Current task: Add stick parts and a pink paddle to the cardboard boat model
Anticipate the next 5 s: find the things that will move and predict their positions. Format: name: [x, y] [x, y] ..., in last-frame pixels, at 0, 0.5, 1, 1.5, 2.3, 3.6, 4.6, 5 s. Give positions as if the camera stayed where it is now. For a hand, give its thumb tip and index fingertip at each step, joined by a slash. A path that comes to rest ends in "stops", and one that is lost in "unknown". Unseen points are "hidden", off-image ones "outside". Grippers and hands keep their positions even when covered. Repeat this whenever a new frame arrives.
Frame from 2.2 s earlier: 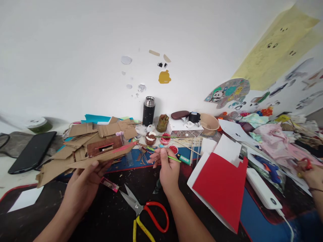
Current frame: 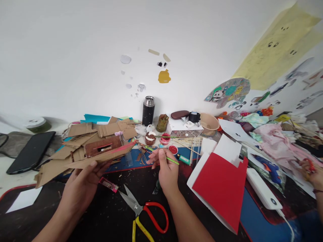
green paintbrush: [160, 155] [165, 153] [164, 153] [161, 155] [162, 155] [157, 155] [150, 161] [145, 165]
left hand: [98, 160]/[96, 159] [98, 160]/[95, 160] [98, 160]/[94, 163] [99, 159]/[94, 157] [98, 160]/[94, 159] [99, 159]/[95, 153] [104, 158]/[101, 150] [105, 158]/[104, 150]
right hand: [162, 147]/[153, 154] [165, 146]/[156, 152] [165, 145]/[157, 151] [162, 147]/[153, 153] [162, 147]/[153, 153] [159, 148]/[151, 154] [150, 156]/[142, 162] [144, 161]/[134, 168]

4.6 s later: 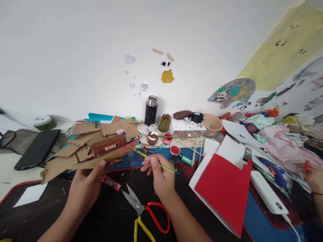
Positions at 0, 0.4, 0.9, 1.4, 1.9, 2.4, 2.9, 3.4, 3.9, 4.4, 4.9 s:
green paintbrush: [153, 161] [147, 165] [156, 159] [149, 164] [153, 162] [149, 164] [140, 168] [149, 162] [145, 165] [142, 165] [149, 162]
right hand: [153, 156]/[144, 161] [147, 161]/[137, 167] [157, 153]/[147, 158] [147, 160]/[138, 165] [152, 156]/[143, 161] [148, 159]/[138, 164] [140, 165]/[131, 173] [148, 158]/[140, 162] [143, 162]/[135, 168] [140, 164]/[133, 170] [148, 159]/[139, 163]

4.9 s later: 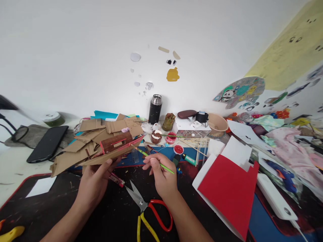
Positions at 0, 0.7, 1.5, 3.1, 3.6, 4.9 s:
green paintbrush: [153, 160] [142, 166] [147, 163] [144, 164] [138, 170] [141, 168]
right hand: [152, 157]/[143, 161] [141, 165]/[132, 171] [147, 161]/[137, 166] [144, 163]/[135, 168] [136, 171]/[127, 176] [140, 168]/[131, 173]

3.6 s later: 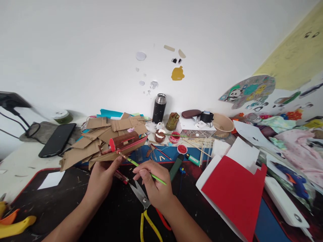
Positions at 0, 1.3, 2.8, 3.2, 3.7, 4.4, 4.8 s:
green paintbrush: [142, 168] [145, 166] [141, 168] [144, 165] [146, 164] [148, 165] [142, 168]
right hand: [140, 169]/[131, 174] [144, 166]/[135, 171] [140, 166]/[131, 173] [146, 161]/[137, 168] [148, 160]/[138, 168] [148, 161]/[138, 167] [142, 166]/[133, 173]

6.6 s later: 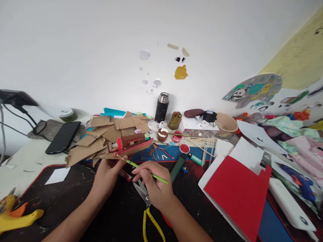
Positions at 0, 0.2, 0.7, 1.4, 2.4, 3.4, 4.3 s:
green paintbrush: [142, 169] [140, 170] [135, 173] [136, 173] [143, 170] [138, 172] [145, 168]
left hand: [128, 154]/[126, 154] [131, 155]/[128, 155] [135, 156]/[132, 151] [135, 156]/[133, 151] unknown
right hand: [140, 169]/[130, 174] [138, 171]/[129, 176] [133, 174]/[125, 179] [134, 174]/[124, 179] [143, 169]/[132, 175] [138, 172]/[127, 178] [145, 168]/[134, 174]

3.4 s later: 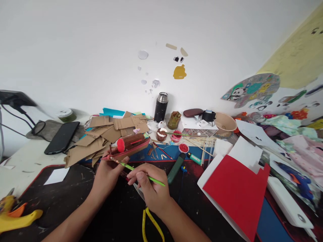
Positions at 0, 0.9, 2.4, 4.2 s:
green paintbrush: [137, 171] [144, 168] [145, 169] [134, 178]
left hand: [131, 154]/[127, 149] [127, 152]/[124, 150] [127, 152]/[119, 145] unknown
right hand: [137, 171]/[126, 178] [144, 167]/[133, 173] [145, 165]/[135, 172] [132, 179]/[121, 187]

